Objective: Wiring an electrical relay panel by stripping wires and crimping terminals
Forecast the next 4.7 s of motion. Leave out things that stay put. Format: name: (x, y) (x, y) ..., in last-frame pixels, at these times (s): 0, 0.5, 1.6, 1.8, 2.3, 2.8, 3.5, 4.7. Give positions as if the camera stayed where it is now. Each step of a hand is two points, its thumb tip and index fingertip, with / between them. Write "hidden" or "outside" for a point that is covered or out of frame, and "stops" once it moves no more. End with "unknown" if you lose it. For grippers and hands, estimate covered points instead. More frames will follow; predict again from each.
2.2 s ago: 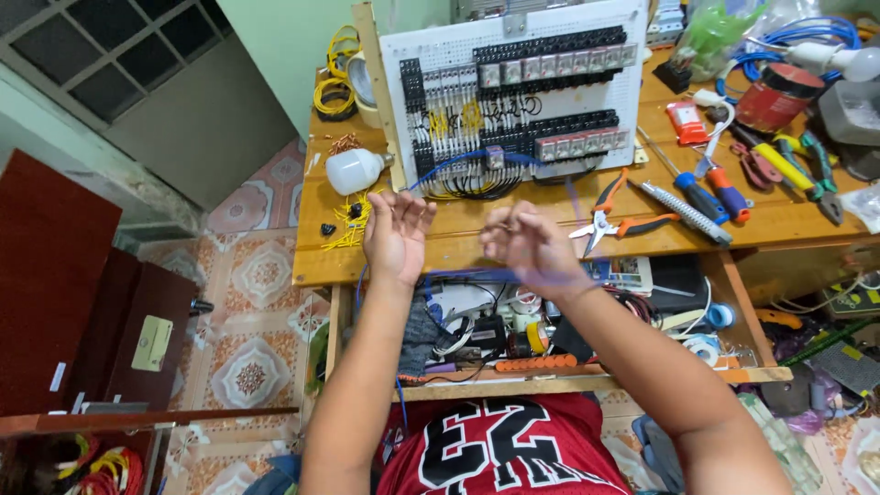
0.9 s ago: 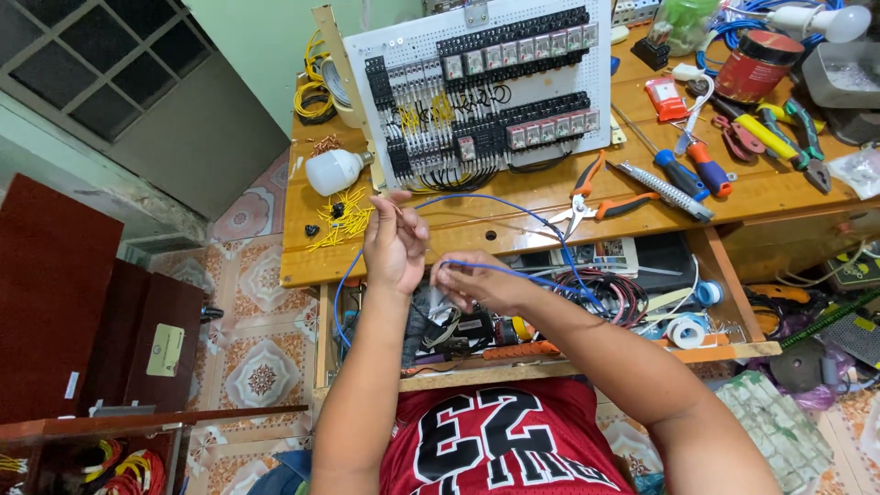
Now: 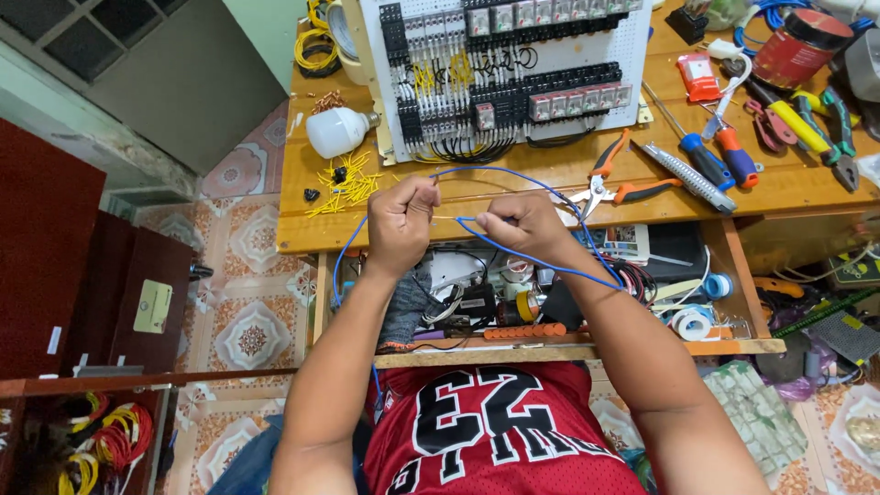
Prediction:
blue insulated wire: (567, 203) (533, 180) (554, 165) (563, 150) (552, 143) (493, 199) (530, 194) (568, 209)
left hand: (423, 176)/(430, 204) (386, 142)/(411, 157) (354, 152)/(346, 147) (370, 159)/(380, 143) (386, 158)/(396, 154) (325, 172)/(336, 162) (238, 204)/(263, 188) (453, 207)/(447, 205)
right hand: (480, 213)/(496, 231) (492, 185)/(497, 211) (557, 168)/(526, 147) (585, 147)/(543, 133) (521, 216)/(503, 192) (544, 255)/(498, 265) (709, 210)/(709, 202) (633, 214)/(637, 212)

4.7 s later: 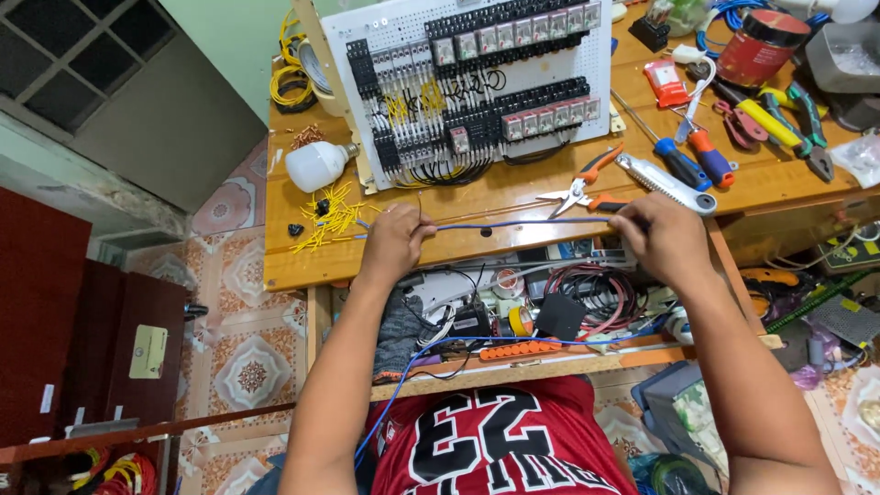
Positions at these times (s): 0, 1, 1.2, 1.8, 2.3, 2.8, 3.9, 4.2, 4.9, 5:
blue insulated wire: (550, 221) (570, 160) (552, 162) (617, 226) (610, 228) (606, 219) (641, 199) (637, 195) (599, 183) (562, 173)
silver utility knife: (667, 184) (667, 184) (667, 184) (667, 184) (667, 184) (667, 184) (649, 177) (659, 172) (658, 119) (581, 131)
grey knife blade: hidden hidden hidden hidden hidden hidden hidden hidden (625, 58) (540, 85)
right hand: (614, 221)/(618, 219) (612, 203)/(603, 172) (593, 216)/(591, 159) (494, 236)/(496, 228) (513, 218)/(513, 211) (510, 209)/(513, 206) (656, 206)/(670, 171) (665, 197)/(686, 170) (685, 147)/(671, 126) (619, 155)/(599, 132)

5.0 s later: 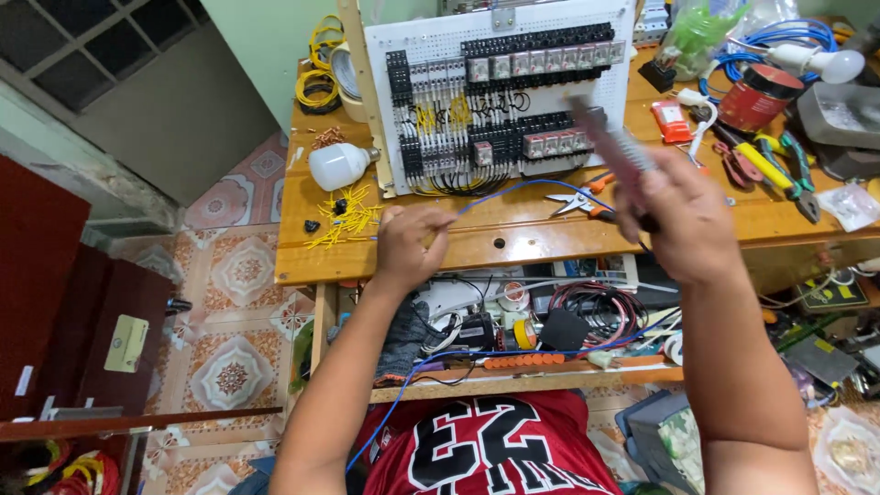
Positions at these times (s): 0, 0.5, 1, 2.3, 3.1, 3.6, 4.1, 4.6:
blue insulated wire: (584, 194) (639, 226) (640, 213) (617, 221) (535, 187) (675, 235) (527, 456) (505, 420)
silver utility knife: (619, 154) (498, 164) (492, 198) (515, 199) (595, 157) (648, 180) (685, 196) (659, 191)
grey knife blade: (580, 110) (476, 124) (459, 164) (419, 194) (439, 213) (433, 218) (448, 230) (449, 232)
left hand: (446, 227)/(457, 223) (458, 218)/(471, 201) (439, 201)/(441, 185) (392, 186)/(395, 196) (415, 197)/(416, 203) (420, 198)/(419, 205) (442, 206)/(436, 209) (450, 204)/(447, 203)
right hand: (650, 180)/(630, 157) (521, 181)/(500, 166) (510, 202)/(487, 193) (533, 201)/(512, 196) (617, 165)/(597, 168) unknown

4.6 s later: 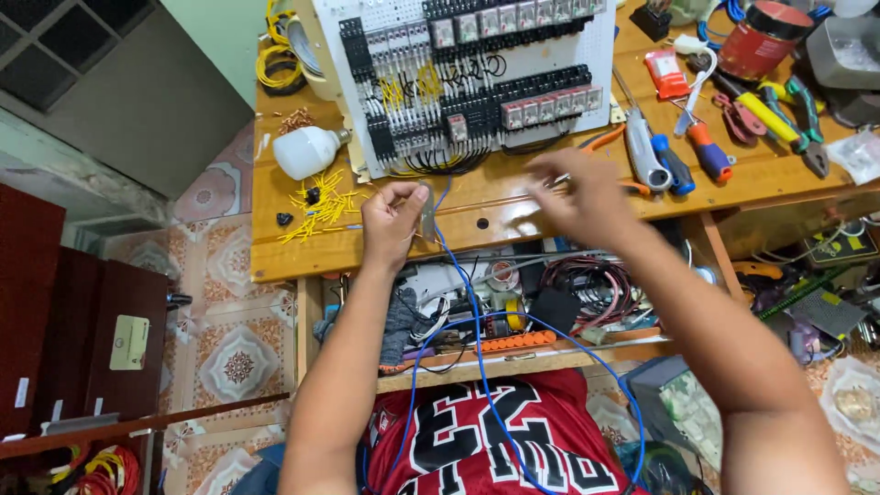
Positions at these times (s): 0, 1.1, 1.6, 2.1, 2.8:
blue insulated wire: (495, 410) (471, 392) (488, 439) (464, 439) (542, 339)
grey knife blade: (428, 217) (692, 95) hidden hidden hidden
left hand: (426, 188)/(423, 186) (418, 193)/(419, 199) (357, 197)/(402, 205) (166, 307)/(255, 288) outside
right hand: (527, 193)/(526, 166) (683, 110)/(680, 105) unknown

